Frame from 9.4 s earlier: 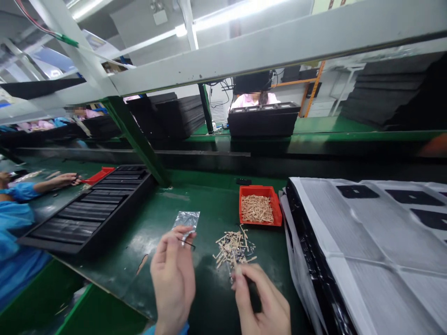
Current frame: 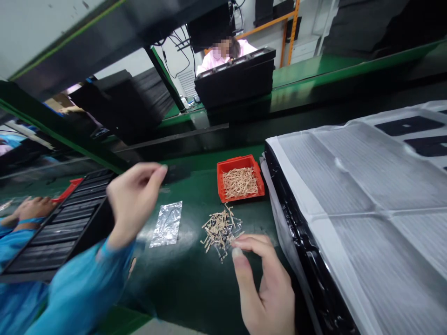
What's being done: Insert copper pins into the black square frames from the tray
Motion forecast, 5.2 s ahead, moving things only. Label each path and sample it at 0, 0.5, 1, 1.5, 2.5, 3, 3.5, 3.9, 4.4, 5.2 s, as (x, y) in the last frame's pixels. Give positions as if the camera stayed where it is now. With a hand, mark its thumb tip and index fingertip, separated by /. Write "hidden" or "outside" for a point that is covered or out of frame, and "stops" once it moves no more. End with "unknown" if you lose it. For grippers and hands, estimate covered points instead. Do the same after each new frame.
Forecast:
thin copper pin strip: hidden hidden hidden hidden (211, 253) (214, 256) (214, 256) (217, 262) (213, 259) (199, 274)
left hand: (173, 172)/(172, 175) (205, 160)/(200, 157) (218, 271)/(216, 229) (213, 242)/(209, 236) (215, 246)/(211, 242) (214, 254)/(210, 256) (215, 255)/(211, 237) (215, 260)/(216, 264) (125, 232)/(141, 235) (187, 268)/(194, 271)
right hand: (240, 256)/(235, 252) outside/(200, 319) (220, 334)/outside outside (219, 264)/(214, 273) (221, 264)/(212, 271) (223, 270)/(214, 285) (223, 273)/(211, 281) (222, 266)/(209, 275) (206, 277)/(199, 295)

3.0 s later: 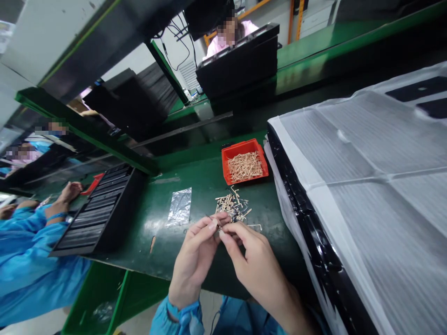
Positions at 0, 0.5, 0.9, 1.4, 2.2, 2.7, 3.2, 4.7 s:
thin copper pin strip: (219, 227) (220, 227) (222, 232) (218, 226) (205, 235) (185, 249) (196, 224) hidden
thin peel-off backing strip: hidden hidden hidden hidden hidden (153, 234) (136, 223) hidden
left hand: (219, 224)/(216, 227) (221, 226)/(217, 213) (220, 230)/(222, 234) (142, 208)/(155, 210) (195, 231)/(201, 233) (120, 224)/(133, 224) (110, 228)/(126, 230) unknown
right hand: (226, 233)/(219, 239) (228, 237)/(221, 249) (228, 239)/(218, 246) (226, 231)/(215, 239) (212, 237)/(206, 251) (187, 237)/(184, 233) (202, 227)/(195, 234) unknown

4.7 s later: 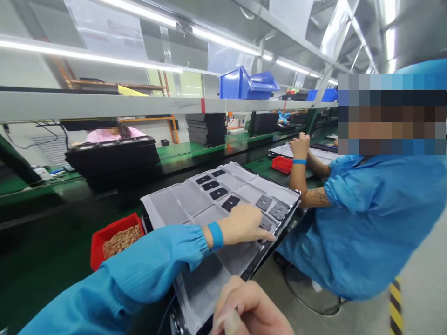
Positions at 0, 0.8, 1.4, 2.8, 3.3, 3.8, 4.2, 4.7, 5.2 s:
black square frame: (264, 223) (113, 314) outside outside outside (90, 328) outside outside outside
thin copper pin strip: hidden (170, 303) (95, 324) hidden hidden hidden hidden hidden hidden
left hand: (268, 229)/(262, 219) (115, 309)/(129, 298) outside/(97, 332) unknown

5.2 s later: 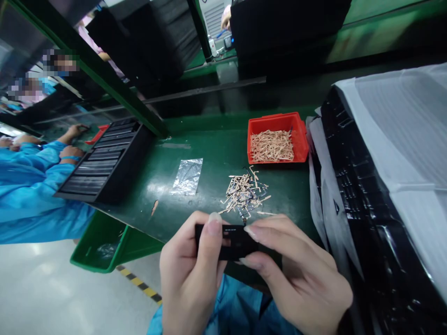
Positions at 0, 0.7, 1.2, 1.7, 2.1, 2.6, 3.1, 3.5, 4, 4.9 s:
black square frame: (229, 242) (226, 245) (231, 242) (240, 251) (241, 252) (250, 263) (251, 253) (259, 258) (246, 285) (267, 250)
left hand: (221, 214)/(226, 244) (241, 226)/(235, 236) (217, 221)/(234, 234) (226, 240)/(248, 245) (227, 249)/(248, 251) (240, 262)/(255, 262) (239, 252)/(250, 250) (236, 266)/(256, 263) outside/(258, 300) (260, 253)/(287, 252)
right hand: (248, 249)/(250, 236) (259, 241)/(255, 257) (257, 232)/(254, 236) (264, 240)/(251, 243) (260, 243)/(252, 248) (268, 262)/(256, 267) (270, 245)/(260, 262) (277, 248)/(262, 277) (281, 279)/(264, 280) (297, 239)/(286, 254)

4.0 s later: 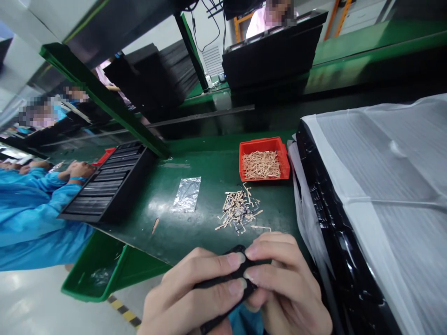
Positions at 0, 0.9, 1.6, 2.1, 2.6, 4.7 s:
black square frame: (234, 284) (253, 257) (240, 290) (232, 295) (242, 277) (237, 300)
left hand: (245, 334)/(243, 296) (249, 261)/(268, 257) outside/(255, 297) outside/(243, 302) (240, 279)/(257, 279) unknown
right hand: (261, 277)/(249, 280) (277, 246)/(268, 259) (270, 298)/(262, 281) (258, 277)/(246, 296) (276, 262)/(259, 287) (268, 273)/(258, 317)

